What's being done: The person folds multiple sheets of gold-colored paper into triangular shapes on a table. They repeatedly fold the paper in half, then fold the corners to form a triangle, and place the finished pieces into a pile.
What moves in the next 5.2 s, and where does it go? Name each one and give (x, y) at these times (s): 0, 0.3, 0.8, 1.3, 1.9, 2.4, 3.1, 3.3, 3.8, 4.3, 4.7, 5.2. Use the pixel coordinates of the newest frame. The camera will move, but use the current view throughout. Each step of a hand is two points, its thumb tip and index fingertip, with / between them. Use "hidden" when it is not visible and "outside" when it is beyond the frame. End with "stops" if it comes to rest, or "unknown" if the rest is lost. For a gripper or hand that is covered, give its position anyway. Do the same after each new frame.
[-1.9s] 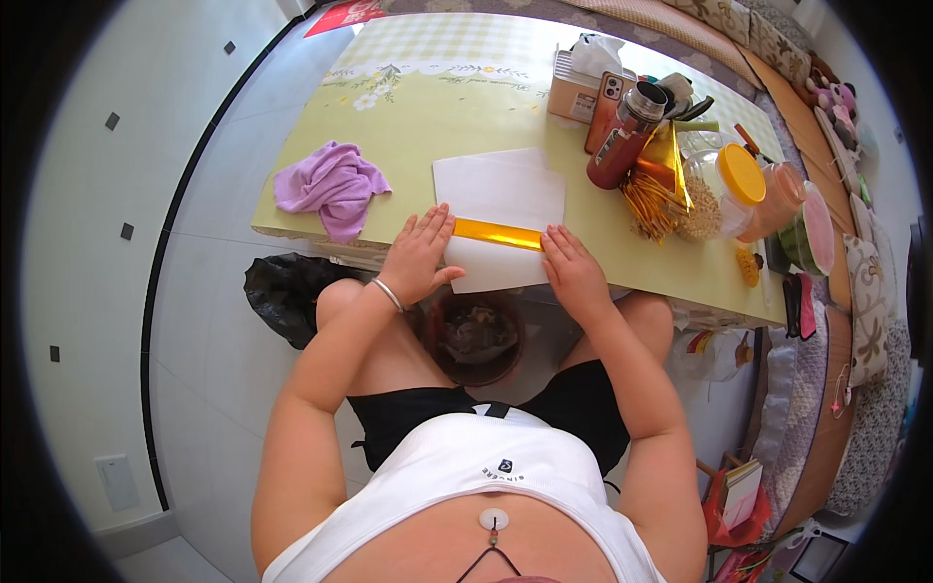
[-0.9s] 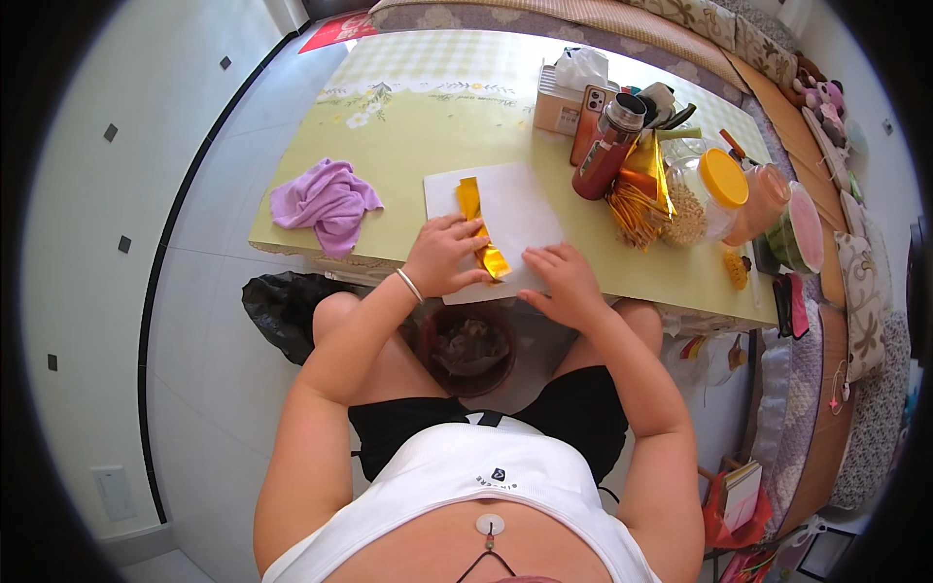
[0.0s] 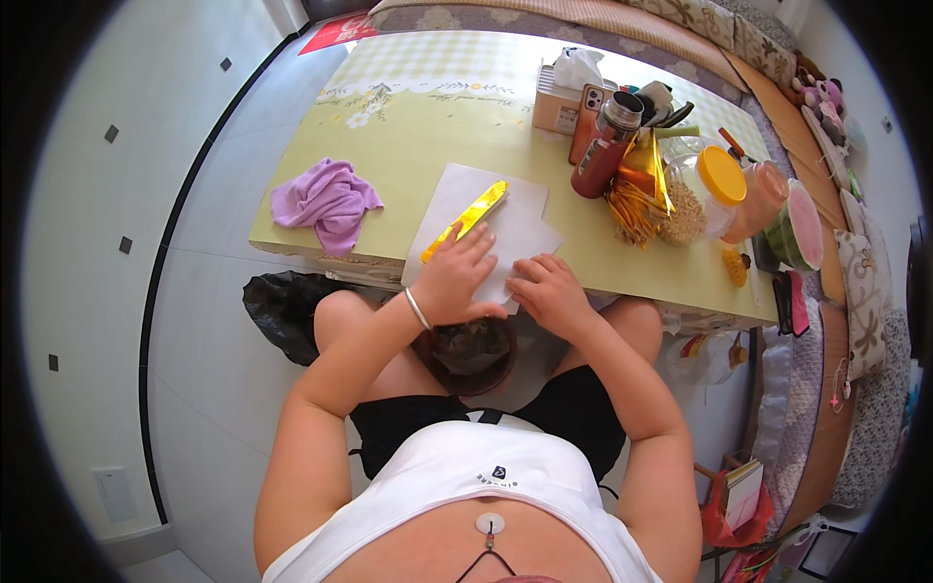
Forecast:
gold foil paper sheet: (478, 240) (474, 248) (475, 240) (467, 227) (463, 221) (468, 219) (468, 217) (463, 215) (470, 217) (464, 198) (478, 195) (481, 197)
left hand: (502, 301)/(490, 258) (470, 298)/(481, 286) (441, 269)/(442, 261) (429, 230)/(422, 236) (426, 221)/(414, 221) (488, 268)/(469, 220) (488, 268)/(484, 224) (487, 275)/(484, 226) (457, 266)/(454, 216) (484, 236)/(475, 232) stops
right hand: (520, 302)/(512, 282) (515, 304)/(507, 272) (516, 265)/(521, 261) (503, 218)/(513, 222) (499, 204)/(511, 206) (502, 203)/(511, 201) (510, 205)/(519, 193) (479, 233)/(483, 199) (509, 250)/(515, 216) (507, 232)/(507, 228) (513, 221)/(518, 221) (516, 229)/(526, 230)

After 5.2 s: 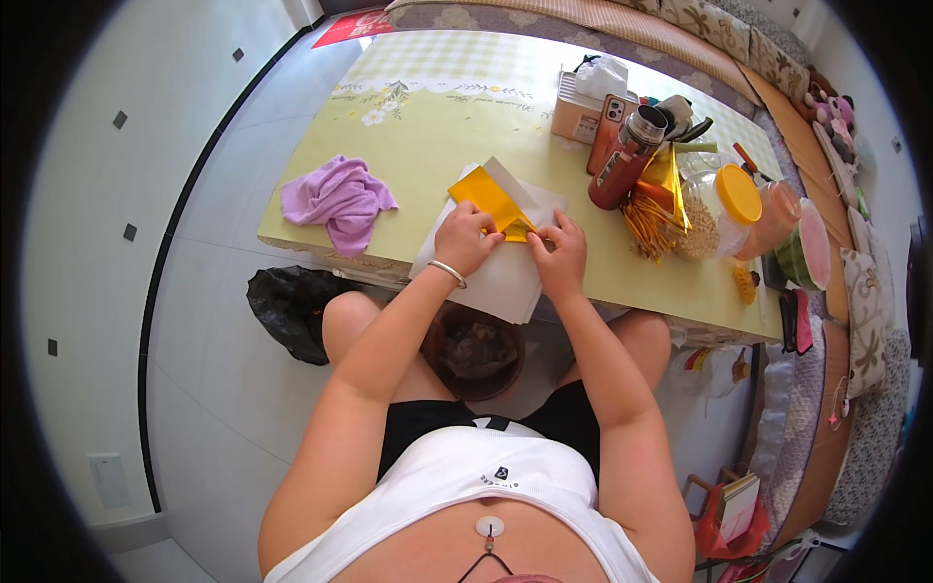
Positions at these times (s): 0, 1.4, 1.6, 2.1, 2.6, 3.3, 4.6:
gold foil paper sheet: (496, 203) (500, 200) (499, 203) (494, 236) (489, 245) (494, 232) (494, 233)
left hand: (500, 236)/(488, 235) (502, 228)/(487, 222) (480, 234)/(476, 217) (472, 279)/(475, 253) (451, 278)/(472, 258) (463, 236)/(453, 235) (462, 248)/(457, 246)
right hand: (529, 236)/(540, 238) (488, 267)/(514, 224) (487, 281)/(494, 233) (516, 271)/(514, 262) (512, 257)/(514, 252) (485, 255)/(498, 258) (482, 257)/(485, 232)

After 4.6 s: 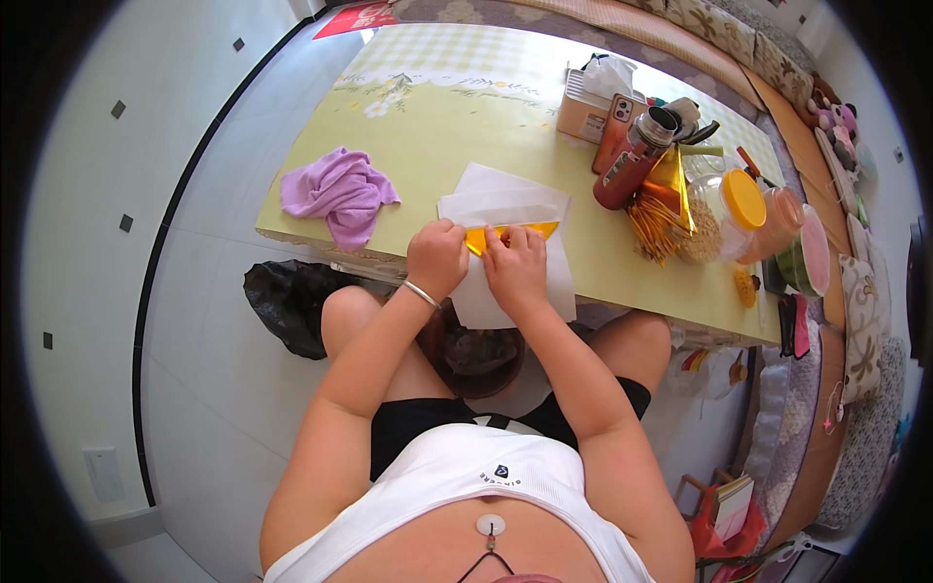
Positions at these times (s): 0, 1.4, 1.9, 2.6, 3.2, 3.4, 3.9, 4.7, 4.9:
gold foil paper sheet: (499, 229) (505, 244) (505, 240) (506, 242) (507, 241) (508, 243) (507, 247) (513, 218) (520, 212)
left hand: (465, 243)/(461, 242) (465, 260)/(462, 233) (473, 257)/(467, 232) (492, 258)/(468, 242) (498, 264)/(466, 230) (497, 266)/(468, 232) (486, 270)/(466, 234) (464, 225)/(463, 222) (471, 213)/(471, 210)
right hand: (486, 253)/(490, 228) (546, 247)/(544, 223) (544, 241)/(545, 220) (532, 245)/(543, 227) (535, 243)/(543, 228) (541, 244)/(544, 229) (545, 250)/(545, 226) (557, 233)/(562, 230) (565, 231)/(571, 230)

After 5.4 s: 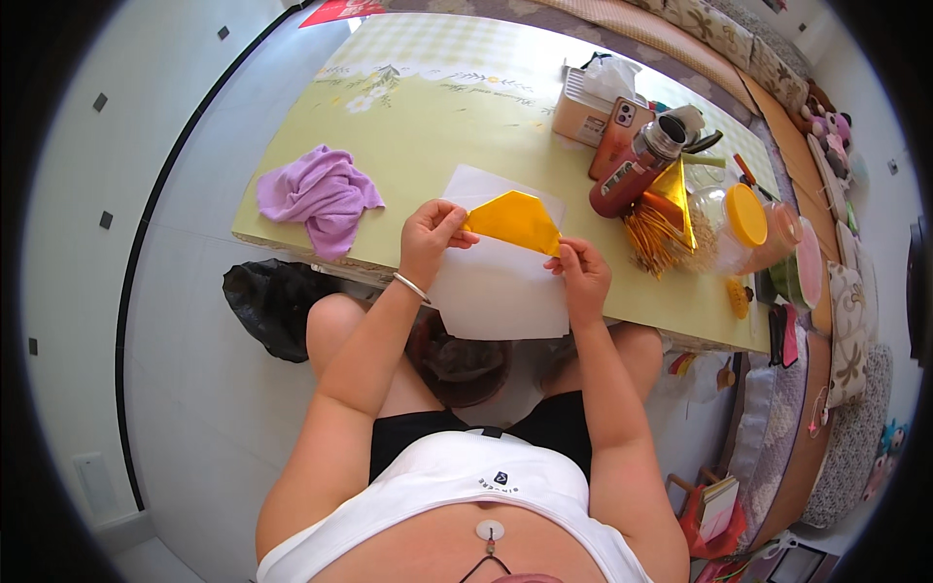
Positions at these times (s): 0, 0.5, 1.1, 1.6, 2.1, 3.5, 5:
gold foil paper sheet: (513, 222) (511, 217) (509, 206) (567, 182) (660, 187) (665, 196) (665, 196)
gold foil paper sheet: hidden hidden hidden (664, 308) (664, 308) (578, 271) (582, 224)
left hand: (460, 213)/(461, 212) (461, 217)/(464, 210) (449, 214)/(449, 213) (504, 208)/(506, 202) (636, 213)/(632, 224) (456, 299)/(468, 256) (466, 231)/(443, 183)
right hand: (559, 247)/(558, 240) (560, 238)/(560, 223) (560, 231)/(550, 236) (511, 263)/(511, 259) (504, 263)/(503, 260) (512, 304)/(503, 257) (544, 267)/(538, 236)

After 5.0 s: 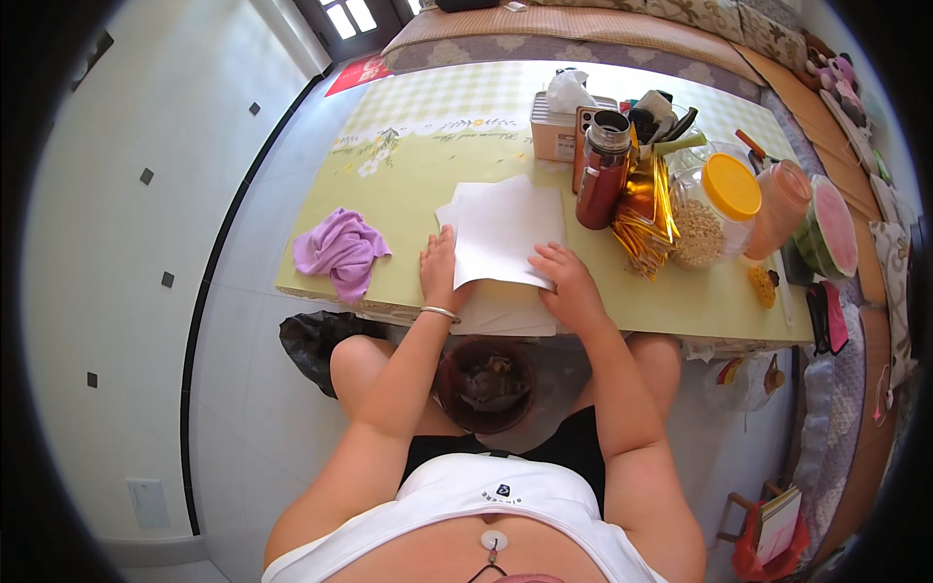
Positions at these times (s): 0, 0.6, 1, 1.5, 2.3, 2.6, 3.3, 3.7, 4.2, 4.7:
gold foil paper sheet: (506, 238) (497, 262) (479, 259) (483, 259) (486, 264) (484, 268) (462, 280) (465, 272) (447, 276) (454, 293)
stack of white-backed paper sheets: (500, 294) (493, 255) (489, 243) stops
left hand: (474, 267)/(446, 226) (456, 299)/(469, 290) (449, 303)/(456, 292) (452, 274)/(439, 283) (450, 268)/(445, 260) (460, 279)/(471, 265) (465, 268)/(460, 228) (460, 259)/(454, 244) (452, 246)/(451, 247) (457, 265)/(448, 271)
right hand: (542, 289)/(530, 260) (545, 295)/(535, 284) (542, 300)/(539, 290) (547, 275)/(557, 279) (537, 280)/(521, 265) (546, 281)/(532, 266) (549, 277)/(560, 248) (542, 261)/(565, 236) (552, 243)/(552, 248) (552, 269)/(559, 273)

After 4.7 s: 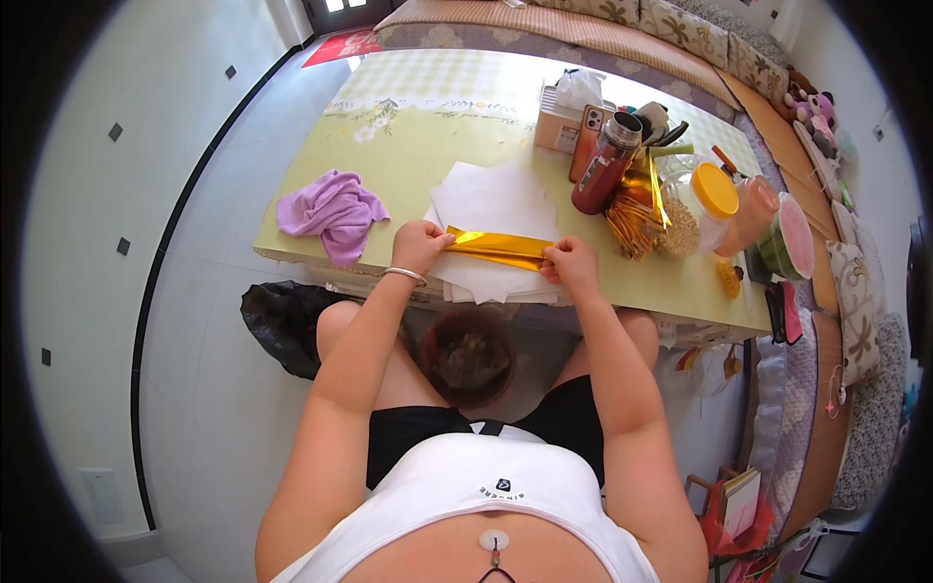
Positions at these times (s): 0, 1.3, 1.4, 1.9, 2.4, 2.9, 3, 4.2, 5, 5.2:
left hand: (452, 237)/(442, 243) (448, 241)/(440, 243) (447, 240)/(438, 241) (449, 242)/(437, 243) (484, 276)/(485, 242) (486, 266)/(476, 244) (492, 266)/(487, 251) (479, 275)/(477, 269) (467, 242)/(465, 224) (498, 272)/(497, 243)
right hand: (545, 248)/(551, 253) (538, 262)/(548, 268) (537, 263)/(547, 268) (501, 269)/(501, 238) (487, 287)/(498, 246) (537, 276)/(534, 255) (536, 274)/(532, 254) (513, 271)/(519, 265) (528, 233)/(538, 235) (527, 232)/(536, 234)

